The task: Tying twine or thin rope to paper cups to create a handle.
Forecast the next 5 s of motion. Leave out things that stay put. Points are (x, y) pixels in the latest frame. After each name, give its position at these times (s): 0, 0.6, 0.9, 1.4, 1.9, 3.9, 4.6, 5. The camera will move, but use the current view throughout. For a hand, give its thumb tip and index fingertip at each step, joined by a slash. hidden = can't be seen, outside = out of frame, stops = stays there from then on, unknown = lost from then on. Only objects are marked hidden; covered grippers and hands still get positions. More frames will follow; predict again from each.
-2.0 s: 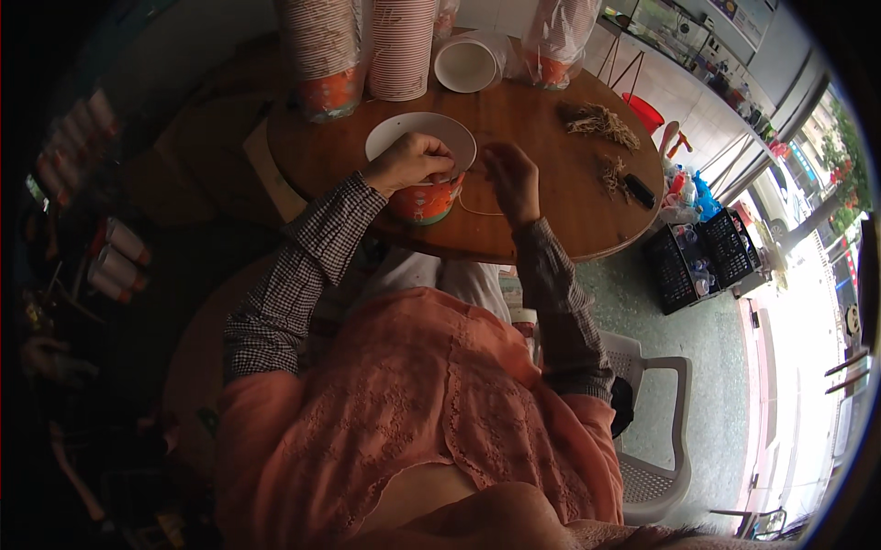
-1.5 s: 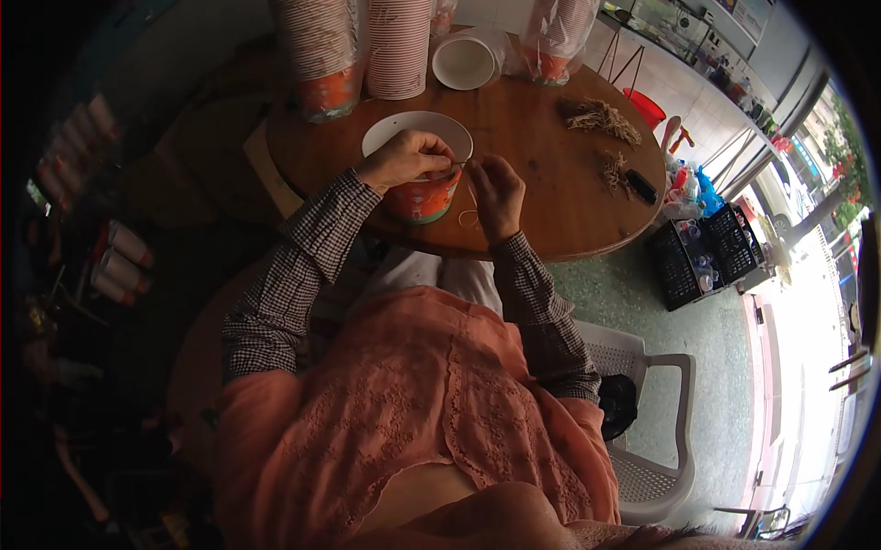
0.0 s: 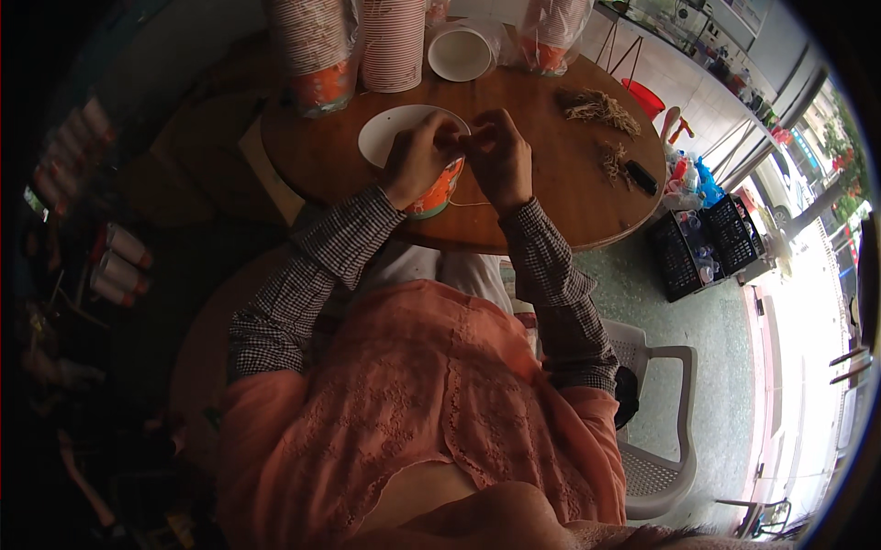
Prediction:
piece of twine: (453, 188) (459, 186) (462, 187) (461, 190) (463, 192) (467, 193) (493, 193) (497, 184)
left hand: (464, 150)/(459, 127) (462, 146)/(457, 131) (447, 138)/(446, 129) (450, 142)/(445, 130) (454, 147)/(453, 140) (461, 147)/(463, 148) (463, 138)/(462, 129) (473, 149)/(470, 139)
right hand: (465, 138)/(481, 121) (466, 135)/(479, 124) (460, 148)/(461, 137) (464, 150)/(465, 147) (462, 150)/(461, 147) (489, 143)/(472, 147) (488, 147)/(481, 154) (486, 140)/(481, 136)

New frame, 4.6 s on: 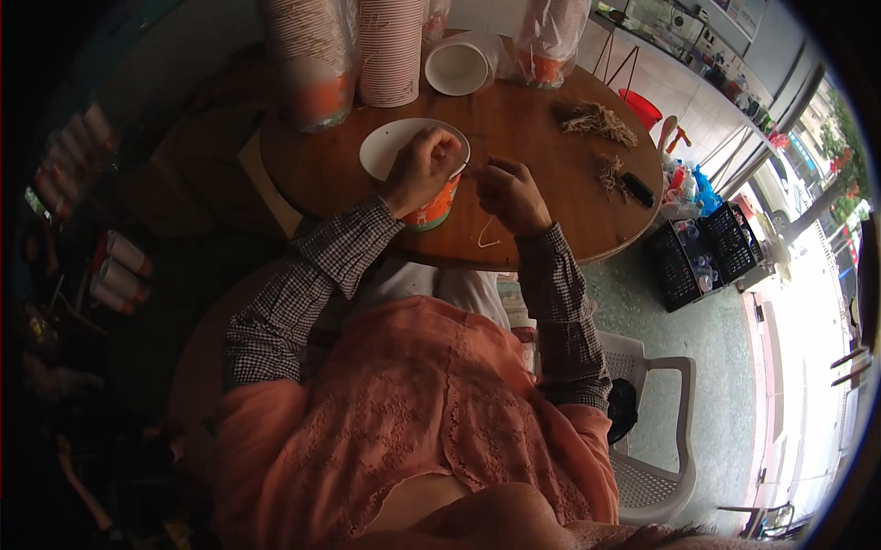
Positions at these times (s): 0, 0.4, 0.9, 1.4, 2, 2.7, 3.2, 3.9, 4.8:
orange paper cup: (417, 173) (414, 171) (420, 178) (440, 171) (453, 180) stops
piece of twine: (489, 210) (493, 202) (482, 120) (500, 128) (471, 137) (491, 205) (481, 210) (482, 217) (493, 226)
left hand: (459, 154)/(457, 146) (469, 167)/(465, 156) (438, 178)/(431, 179) (409, 167)/(404, 164) (443, 166)/(454, 174) (451, 215)/(474, 235) (466, 239)/(478, 260) (480, 242)/(492, 255) (457, 200)/(460, 236)
right hand: (484, 164)/(477, 171) (481, 157)/(476, 153) (506, 89)/(510, 74) (578, 82)/(564, 66) (509, 135)/(498, 106) (524, 204)/(514, 186) (516, 208)/(506, 192) (508, 219)/(501, 204) (503, 237)/(502, 239)

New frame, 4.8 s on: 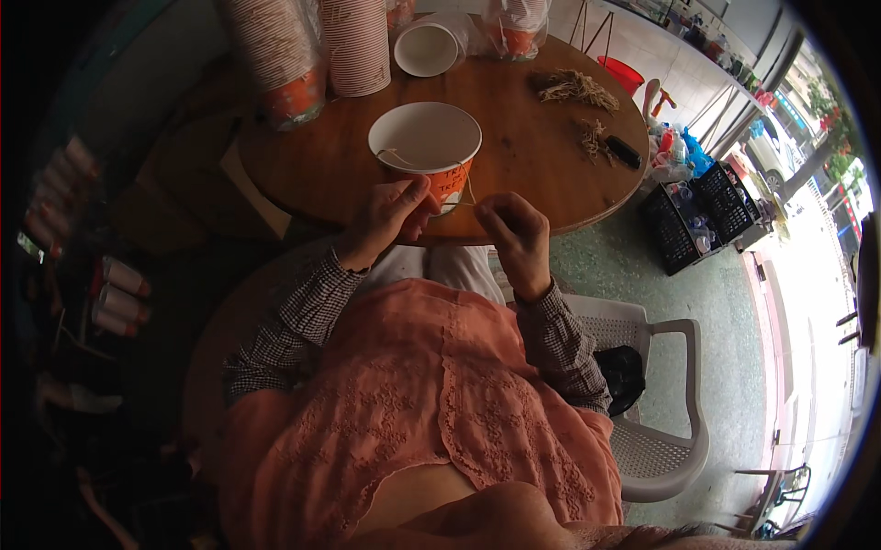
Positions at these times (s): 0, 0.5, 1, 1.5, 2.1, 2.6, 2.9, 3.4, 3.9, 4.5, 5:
orange paper cup: (425, 159) (425, 159) (425, 159) (425, 159) (425, 159) (420, 168) (408, 171) stops
piece of twine: (469, 199) (466, 199) (451, 205) (452, 205) (451, 200) (478, 92) (469, 172) (465, 169) stops
left hand: (429, 176)/(437, 213) (449, 192)/(442, 219) (443, 202)/(432, 203) (444, 215)/(441, 208) (436, 199)/(440, 190) (417, 185)/(430, 171) (385, 198)/(395, 167) (429, 193)/(433, 173) (433, 193)/(437, 170) (434, 185)/(428, 183) (425, 191)/(434, 177)
right hand: (481, 210)/(481, 212) (483, 208)/(481, 202) (455, 216)/(457, 211) (463, 220)/(465, 216) (465, 189)/(461, 198) (512, 53)/(507, 53) (502, 162)/(497, 161) (462, 193)/(456, 191) (456, 193)/(453, 190) (447, 196)/(447, 194) (441, 191)/(440, 191)

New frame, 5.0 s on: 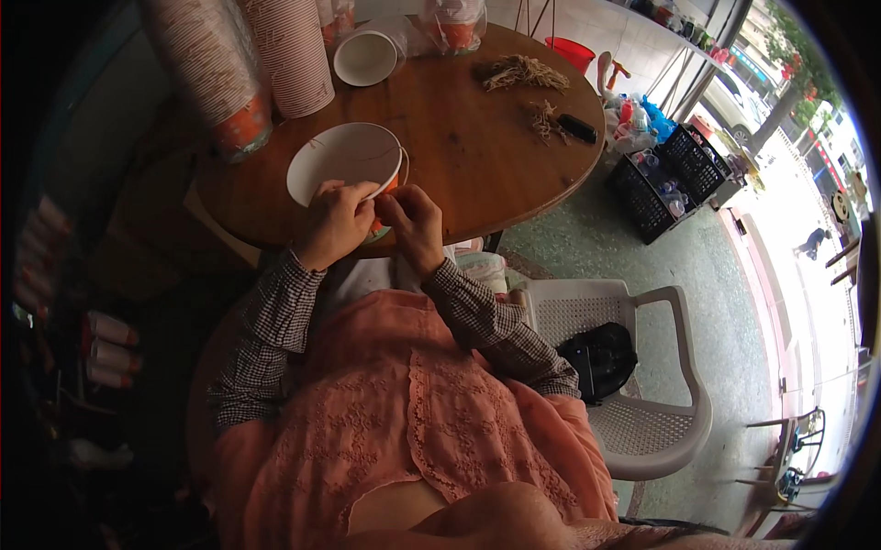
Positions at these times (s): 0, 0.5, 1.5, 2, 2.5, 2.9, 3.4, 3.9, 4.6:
piece of twine: (407, 168) (420, 162) (384, 159) (385, 154) (387, 168) (388, 170) (390, 163) (361, 157) (362, 166)
left hand: (369, 201)/(377, 186) (376, 193)/(367, 189) (376, 172)/(373, 149) (368, 163)/(368, 161) (381, 176)/(380, 175) (383, 177)/(385, 174) (366, 174)/(364, 169) (359, 165)/(366, 156) (353, 165)/(358, 159)
right hand: (386, 199)/(387, 199) (415, 187)/(419, 183) (389, 158)/(383, 155) (398, 145)/(397, 140) (415, 146)/(409, 132) (394, 177)/(395, 166) (415, 151)/(422, 150) (369, 159)/(372, 157) (371, 171)/(370, 172)

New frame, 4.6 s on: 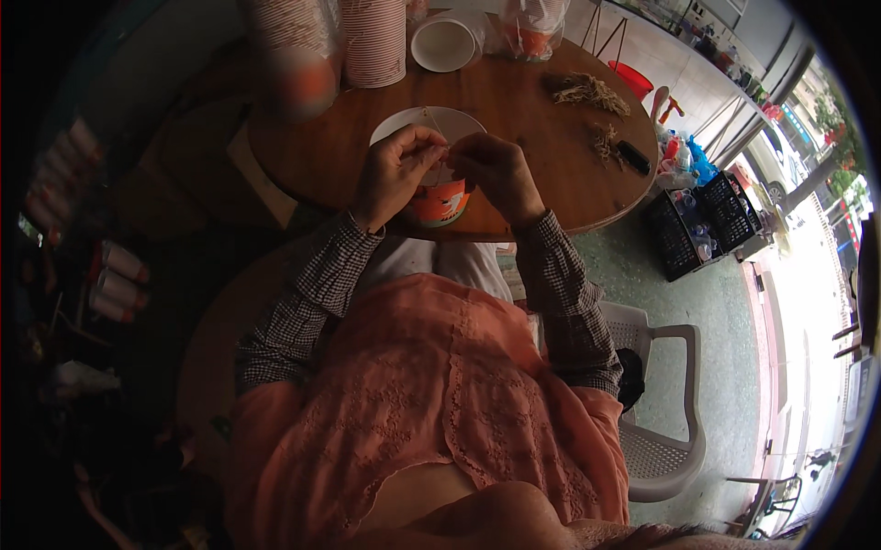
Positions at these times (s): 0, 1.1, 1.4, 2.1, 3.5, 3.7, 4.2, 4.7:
orange paper cup: (431, 166) (420, 151) (425, 158) (428, 159) (436, 160) (437, 151) (431, 143) (462, 131)
piece of twine: (446, 148) (426, 130) (441, 144) (440, 141) (446, 179) (446, 179) (446, 179) (464, 115)
left hand: (439, 145)/(443, 141) (438, 147)/(450, 146) (444, 153)/(449, 146) (454, 163)/(451, 143) (405, 168)/(407, 164) (400, 160)/(410, 143) (402, 148)/(402, 142) (426, 124)/(419, 107)
right hand: (456, 155)/(453, 156) (456, 160)/(458, 150) (466, 157)/(463, 153) (470, 146)/(469, 143) (502, 210)/(490, 175) (491, 229)/(479, 192) (491, 219)/(488, 205) (477, 181)/(474, 178)

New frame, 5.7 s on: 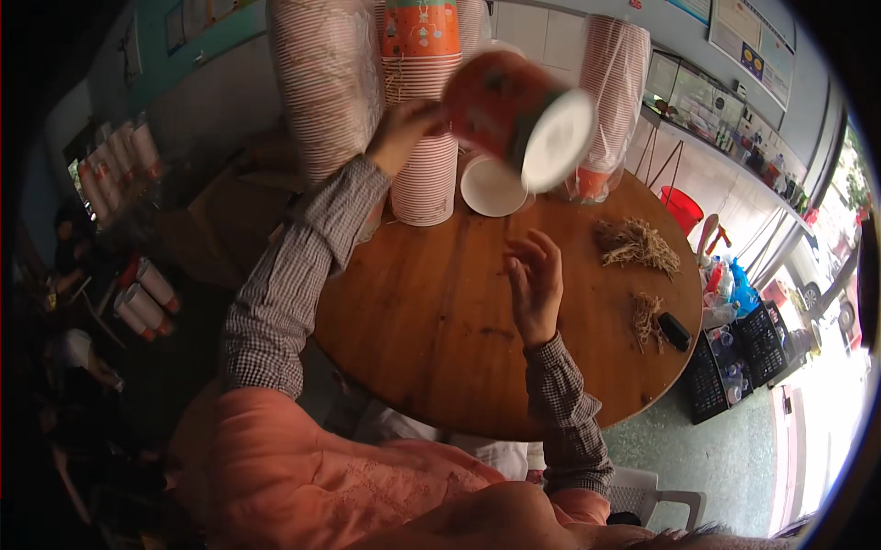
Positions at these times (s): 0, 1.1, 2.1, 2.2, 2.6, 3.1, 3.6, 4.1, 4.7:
orange paper cup: (516, 117) (421, 14) (413, 5) (426, 5) (417, 11) (417, 18) (425, 35) stops
piece of twine: hidden (434, 17) (424, 41) (437, 42) (427, 42) (425, 52) hidden hidden hidden
short stack of paper cups in plastic sleeve: (497, 183) (497, 183) (497, 183) (497, 183) (497, 183) (497, 183) (497, 183) (504, 176) (521, 185)
left hand: (443, 108)/(449, 110) (392, 5)/(394, 7) outside outside outside outside (469, 194)/(477, 181) (473, 174)/(473, 162) (490, 189)/(483, 182)
right hand: (516, 258)/(527, 237) (478, 312)/(480, 293) (469, 319)/(470, 300) (477, 318)/(479, 299) (472, 323)/(474, 303) (473, 324)/(473, 304) (505, 288)/(506, 278) (527, 221)/(534, 212) (547, 215)/(553, 218)

